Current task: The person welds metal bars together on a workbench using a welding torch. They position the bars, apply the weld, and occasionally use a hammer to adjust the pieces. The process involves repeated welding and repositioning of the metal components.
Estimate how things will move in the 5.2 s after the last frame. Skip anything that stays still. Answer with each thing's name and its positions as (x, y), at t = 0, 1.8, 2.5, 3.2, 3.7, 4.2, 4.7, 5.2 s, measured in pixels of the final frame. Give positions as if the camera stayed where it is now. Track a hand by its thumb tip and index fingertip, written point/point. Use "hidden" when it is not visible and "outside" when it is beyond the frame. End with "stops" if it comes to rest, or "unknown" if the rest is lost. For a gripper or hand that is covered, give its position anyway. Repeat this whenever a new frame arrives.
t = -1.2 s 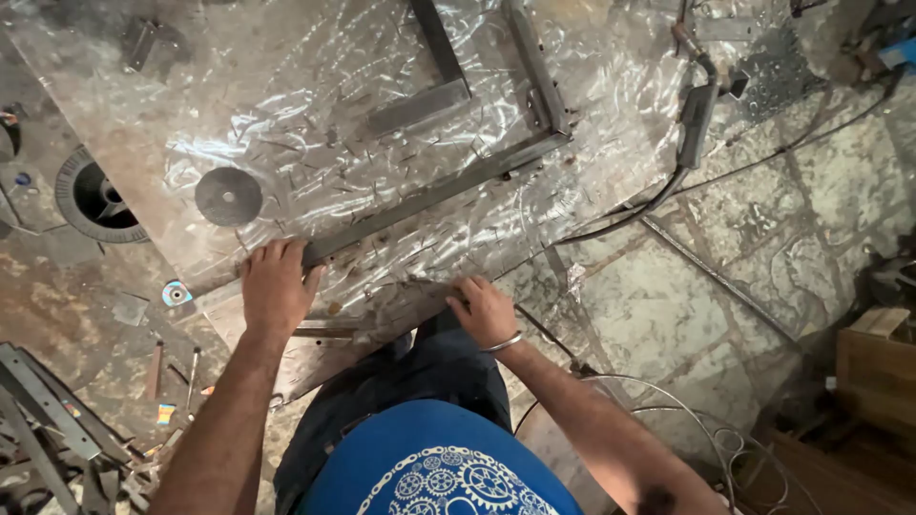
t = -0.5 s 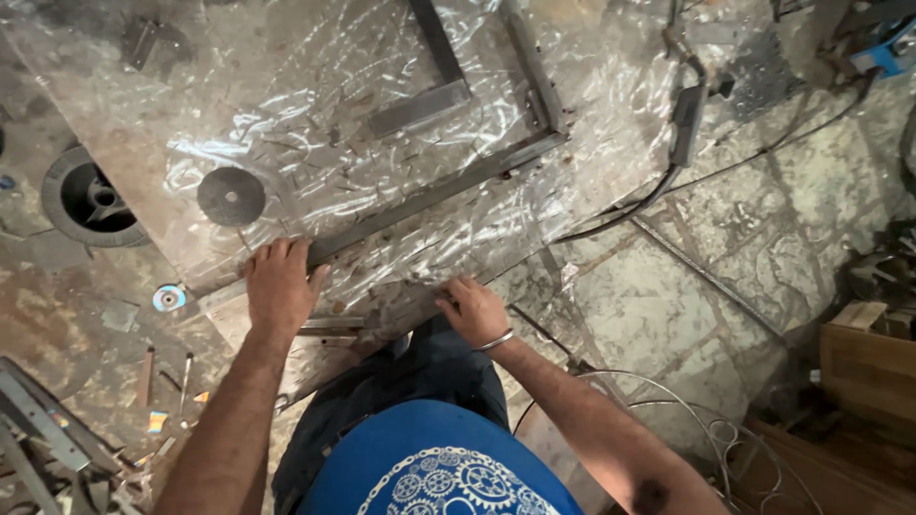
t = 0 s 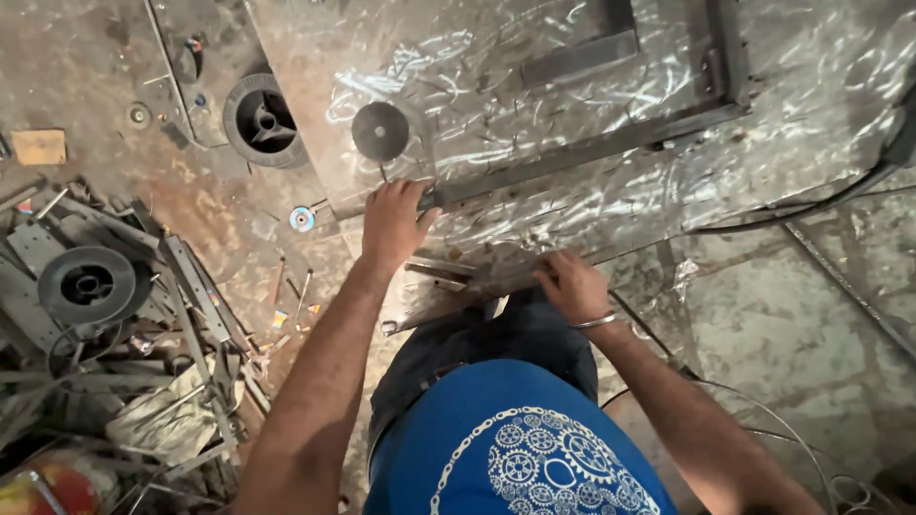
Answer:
black welding torch: (903, 132) (898, 189) (535, 257) (537, 252) (537, 258) (536, 265) (535, 271) (533, 263)
left hand: (437, 214)/(427, 183) (431, 198)/(423, 177) (429, 195)/(416, 172) (433, 193)/(425, 179) (464, 219)/(451, 200) (420, 191)/(424, 180) (410, 188)/(416, 173) (421, 191)/(421, 176)
right hand: (536, 273)/(543, 259) (820, 181)/(808, 159) (540, 276)/(557, 259) (546, 272)/(564, 260) unknown

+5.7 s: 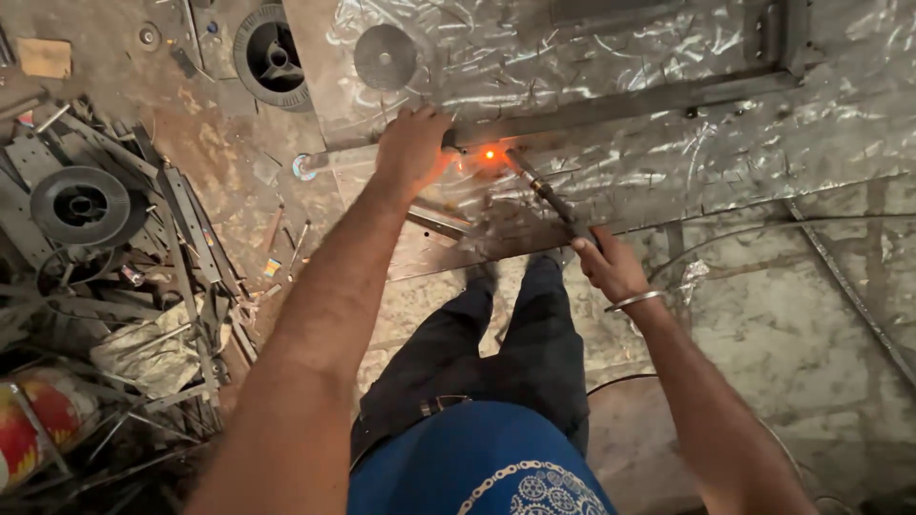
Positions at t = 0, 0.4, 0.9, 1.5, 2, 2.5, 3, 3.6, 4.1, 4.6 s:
black welding torch: (575, 225) (565, 217) (568, 219) (567, 218) (567, 218) (567, 217) (583, 223) (561, 253) (508, 278) (486, 258)
right hand: (575, 239)/(580, 248) (570, 231)/(575, 244) (570, 231)/(576, 249) (569, 233)/(576, 251) (569, 231)/(577, 248) (570, 230)/(578, 249) (585, 243)/(578, 233) (566, 273)/(571, 257) (512, 304)/(527, 274) (486, 278)/(506, 253)

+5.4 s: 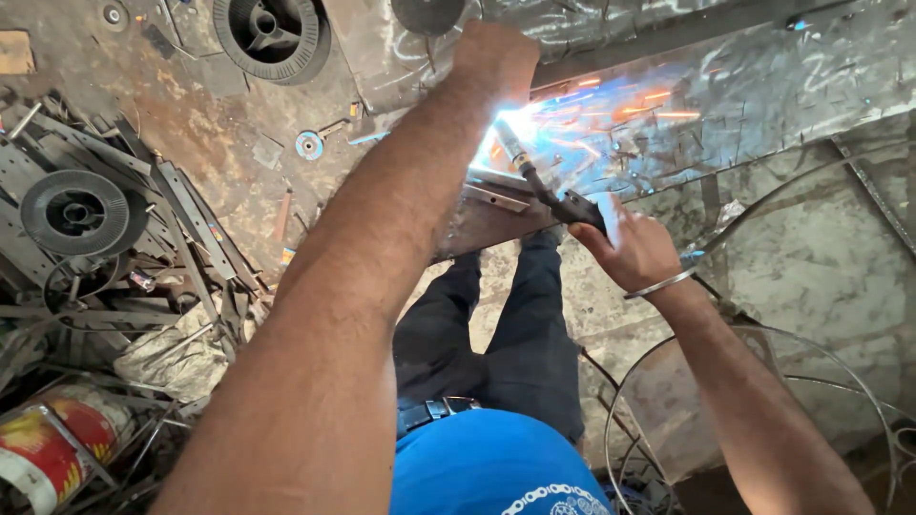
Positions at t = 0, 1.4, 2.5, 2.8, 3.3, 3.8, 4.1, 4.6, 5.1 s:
black welding torch: (572, 209) (578, 207) (583, 191) (584, 195) (690, 271) outside outside outside outside
left hand: (514, 91)/(516, 74) (514, 92)/(515, 75) (514, 91)/(511, 73) (510, 101)/(508, 74) (500, 100)/(499, 77) (486, 125)/(474, 102) (489, 124)/(469, 106) (534, 140)/(521, 115) (507, 155)/(489, 124)
right hand: (574, 226)/(599, 204) (578, 226)/(606, 206) (585, 209)/(607, 200) (591, 216)/(599, 186) (688, 300)/(697, 264) outside/(903, 159) outside outside outside

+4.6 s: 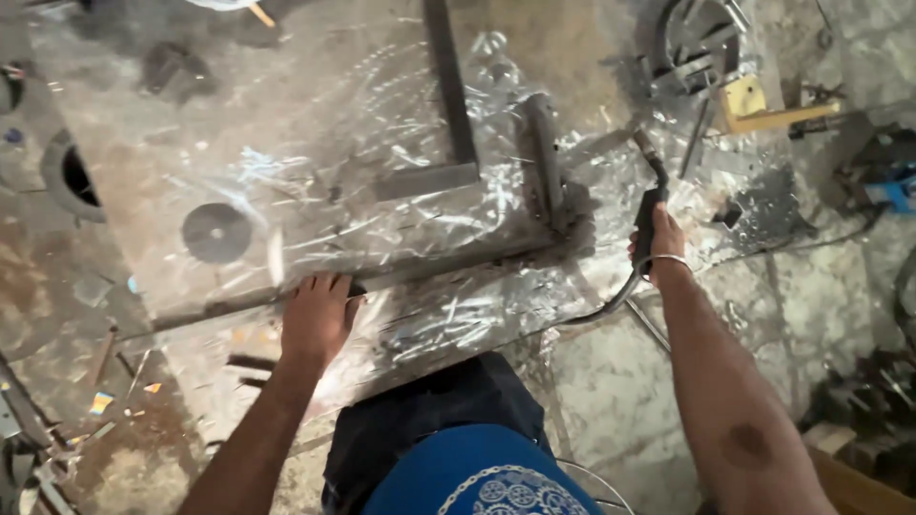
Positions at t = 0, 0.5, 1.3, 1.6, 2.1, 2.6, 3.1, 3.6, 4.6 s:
black welding torch: (651, 209) (630, 239) (604, 223) (653, 254) (645, 226) stops
short metal tube piece: (255, 381) (255, 381) (255, 381) (242, 419) (270, 398) (165, 464) (249, 428) (281, 415) (255, 286)
left hand: (359, 302)/(347, 282) (340, 312)/(323, 288) (206, 416)/(198, 439) (241, 371)/(222, 387) (244, 372)/(252, 370) (235, 396)/(253, 384) (198, 455)/(227, 410) (242, 414)/(272, 383) (241, 425)/(254, 405)
right hand: (663, 205)/(645, 217) (635, 230)/(632, 237) (608, 231)/(618, 224) (656, 268)/(683, 265) (626, 286)/(664, 280) (354, 367)/(347, 331) (372, 380)/(355, 359) (410, 366)/(401, 349) (344, 265)/(340, 253)

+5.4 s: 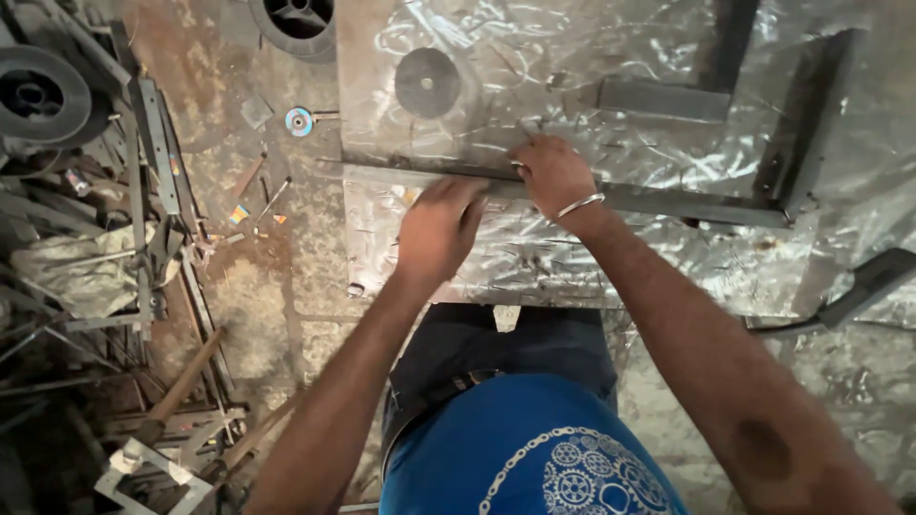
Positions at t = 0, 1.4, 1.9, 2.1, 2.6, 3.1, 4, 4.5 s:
black welding torch: (879, 276) hidden (634, 198) (628, 208) (611, 222) (603, 226) stops
short metal tube piece: (487, 170) (480, 171) (479, 179) (476, 184) (472, 189) stops

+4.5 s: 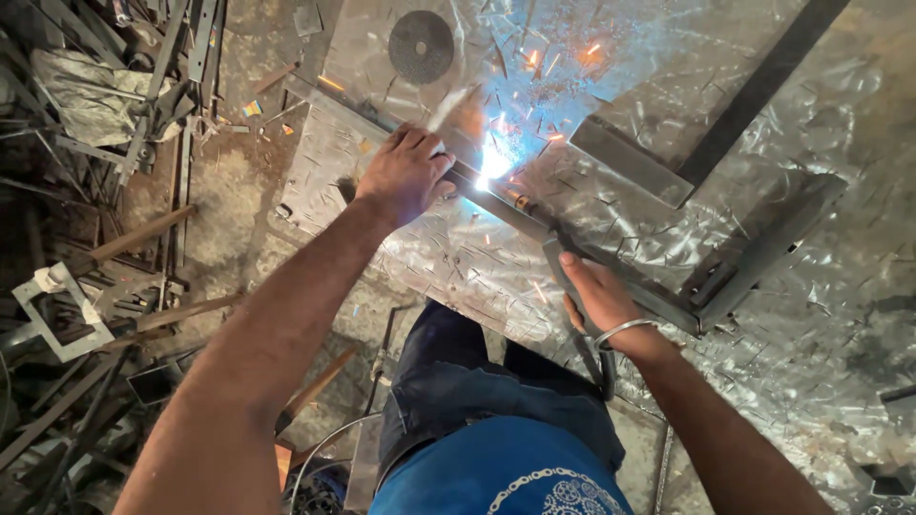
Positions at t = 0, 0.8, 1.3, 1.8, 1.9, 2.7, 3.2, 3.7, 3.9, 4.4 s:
black welding torch: (558, 255) (579, 269) (571, 260) (566, 259) (564, 259) (789, 252) (640, 107) (612, 131) (618, 125) (600, 137)
short metal tube piece: (449, 164) (449, 162) (458, 164) (459, 165) (460, 164) (498, 154) stops
left hand: (449, 191)/(448, 160) (451, 193)/(451, 165) (456, 192)/(457, 163) (458, 191)/(457, 158) (456, 191)/(457, 160) (504, 217)/(495, 172) (520, 222)/(516, 172) (519, 216)/(515, 170) stops
right hand: (568, 256)/(560, 288) (589, 269)/(567, 273) (586, 259)/(559, 288) (583, 257)/(556, 287) (582, 258)/(556, 287) (858, 264)/(819, 295) (647, 92)/(678, 155) (603, 120)/(649, 173) (609, 115)/(655, 168) (595, 123)/(639, 176)

